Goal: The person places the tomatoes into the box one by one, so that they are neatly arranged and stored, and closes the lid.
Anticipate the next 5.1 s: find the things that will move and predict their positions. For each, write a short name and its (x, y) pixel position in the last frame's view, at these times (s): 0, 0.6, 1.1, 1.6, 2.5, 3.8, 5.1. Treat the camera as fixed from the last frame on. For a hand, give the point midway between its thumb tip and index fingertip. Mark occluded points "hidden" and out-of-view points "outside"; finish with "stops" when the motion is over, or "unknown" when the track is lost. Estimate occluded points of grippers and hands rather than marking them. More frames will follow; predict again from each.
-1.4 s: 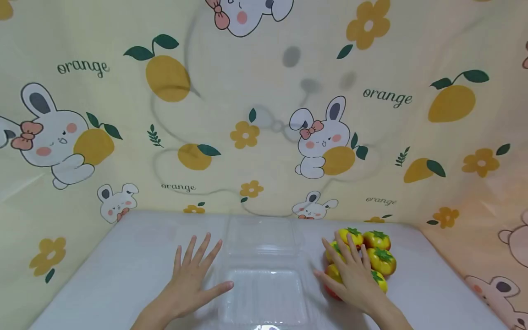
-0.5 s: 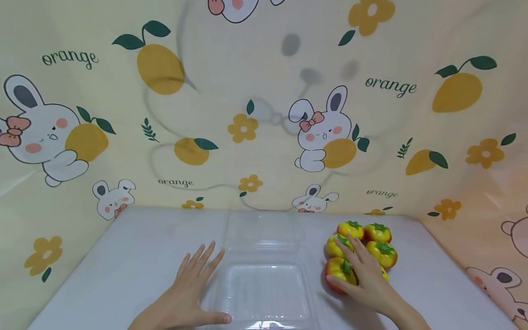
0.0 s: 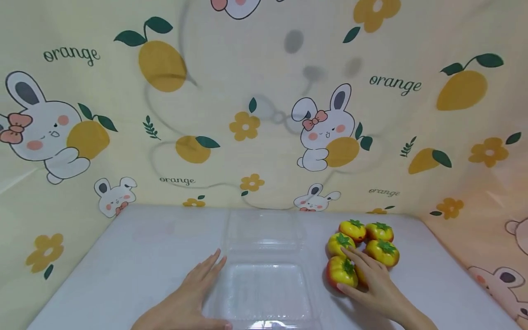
yellow-red tomato: (342, 274) (340, 273) (338, 273) (340, 262) (323, 245) (274, 249) (246, 260)
right hand: (343, 267) (341, 271) (337, 271) (338, 259) (323, 241) (276, 247) (247, 258)

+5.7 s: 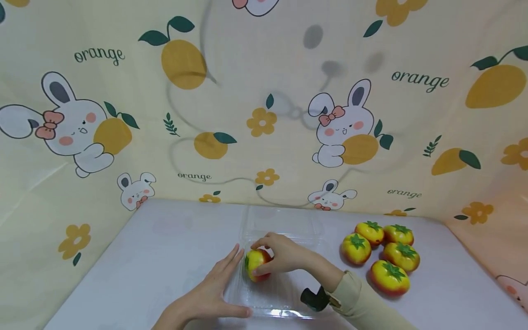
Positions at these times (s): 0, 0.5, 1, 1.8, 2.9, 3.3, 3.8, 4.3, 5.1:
right hand: (257, 261) (260, 257) (263, 254) (296, 244) (349, 235) (353, 240) stops

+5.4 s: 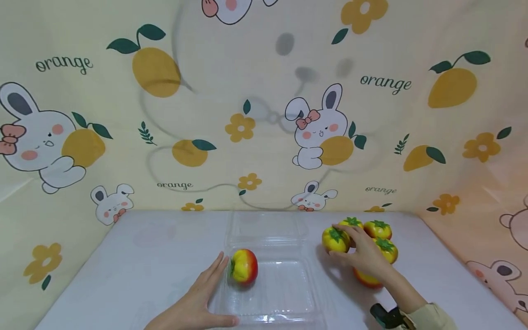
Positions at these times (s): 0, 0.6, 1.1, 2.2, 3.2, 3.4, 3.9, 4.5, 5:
yellow-red tomato: (336, 241) (328, 235) (311, 237) (279, 259) (270, 265) (271, 266) (275, 273) (270, 265) (275, 267)
right hand: (336, 239) (329, 233) (312, 234) (279, 259) (269, 265) (270, 265) (278, 272) (272, 264) (275, 265)

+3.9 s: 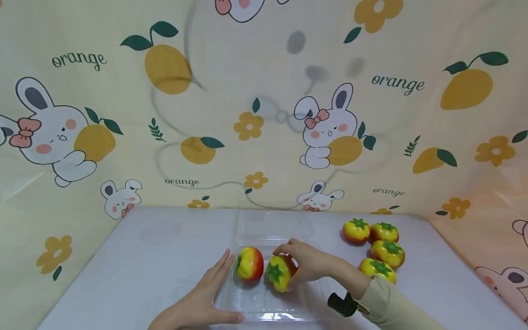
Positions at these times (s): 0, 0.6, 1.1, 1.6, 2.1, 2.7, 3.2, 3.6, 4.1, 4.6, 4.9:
right hand: (284, 271) (278, 263) (281, 264) (276, 266) (278, 263) (302, 255) (315, 248) (336, 248) (360, 254) (369, 261) (373, 262)

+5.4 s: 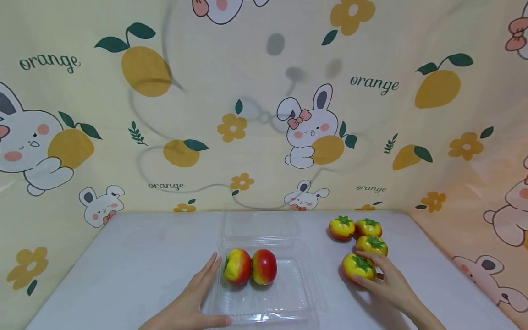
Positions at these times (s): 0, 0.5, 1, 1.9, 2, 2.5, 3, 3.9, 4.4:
yellow-red tomato: (359, 269) (354, 268) (346, 263) (329, 247) (328, 247) (320, 245) (312, 246) (301, 252) (296, 256)
right hand: (359, 263) (354, 264) (345, 259) (330, 245) (329, 244) (323, 241) (317, 243) (302, 248) (299, 254)

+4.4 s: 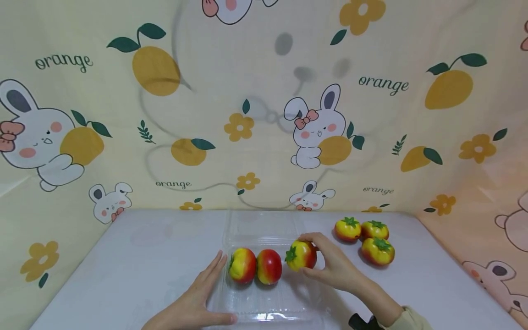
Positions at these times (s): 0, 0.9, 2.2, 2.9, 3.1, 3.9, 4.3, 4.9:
right hand: (304, 254) (296, 260) (318, 232) (335, 217) (338, 217) (342, 219) (343, 221) (339, 226)

